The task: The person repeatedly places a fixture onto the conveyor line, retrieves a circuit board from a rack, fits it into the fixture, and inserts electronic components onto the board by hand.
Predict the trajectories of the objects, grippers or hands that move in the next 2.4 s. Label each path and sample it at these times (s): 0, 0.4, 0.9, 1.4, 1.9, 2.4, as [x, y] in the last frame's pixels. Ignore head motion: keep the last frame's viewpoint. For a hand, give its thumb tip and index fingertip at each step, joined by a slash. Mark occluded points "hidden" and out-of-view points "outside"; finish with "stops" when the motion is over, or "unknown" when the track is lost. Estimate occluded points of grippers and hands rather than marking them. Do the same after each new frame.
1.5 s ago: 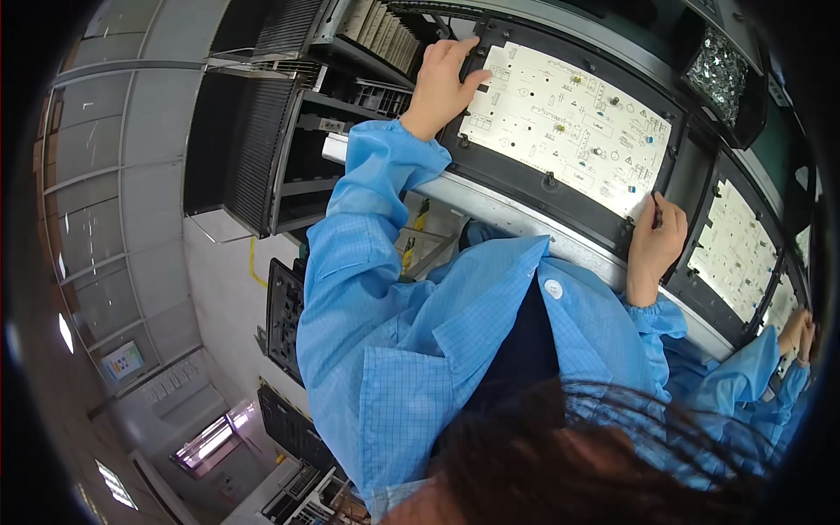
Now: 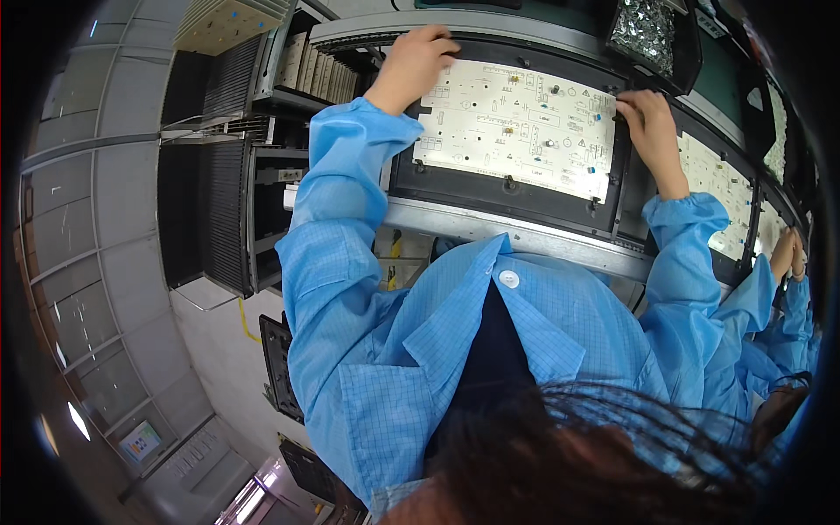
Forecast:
small electronic component: hidden hidden [611, 30] [595, 82] [618, 118] [616, 142]
left hand: [457, 55]/[454, 46] [534, 69]/[521, 59] [505, 65]/[479, 68] [394, 154]/[386, 145] [481, 145]/[481, 128] [527, 123]/[527, 116]
right hand: [623, 103]/[626, 99] [602, 86]/[621, 93] [625, 34]/[621, 25] [595, 77]/[596, 76] [623, 120]/[619, 113] [625, 140]/[619, 130]

